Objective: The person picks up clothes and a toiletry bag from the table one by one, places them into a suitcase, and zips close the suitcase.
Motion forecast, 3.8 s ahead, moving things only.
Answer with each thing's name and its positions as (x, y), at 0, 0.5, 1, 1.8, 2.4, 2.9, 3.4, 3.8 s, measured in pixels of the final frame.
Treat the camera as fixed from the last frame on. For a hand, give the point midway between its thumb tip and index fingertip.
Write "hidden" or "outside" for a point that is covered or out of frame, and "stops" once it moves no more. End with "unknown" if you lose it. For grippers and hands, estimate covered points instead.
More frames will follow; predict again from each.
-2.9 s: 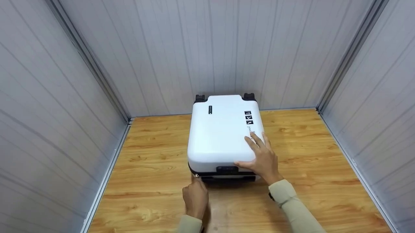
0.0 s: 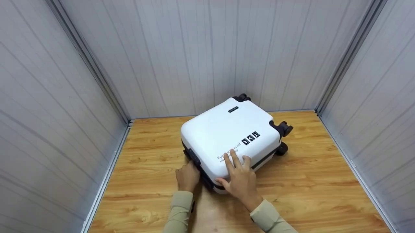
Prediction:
left hand: (192, 166) (193, 168) (196, 172) (203, 178) stops
right hand: (218, 165) (218, 165) (218, 165) (218, 166) (218, 165) (244, 146) (266, 134) (267, 135)

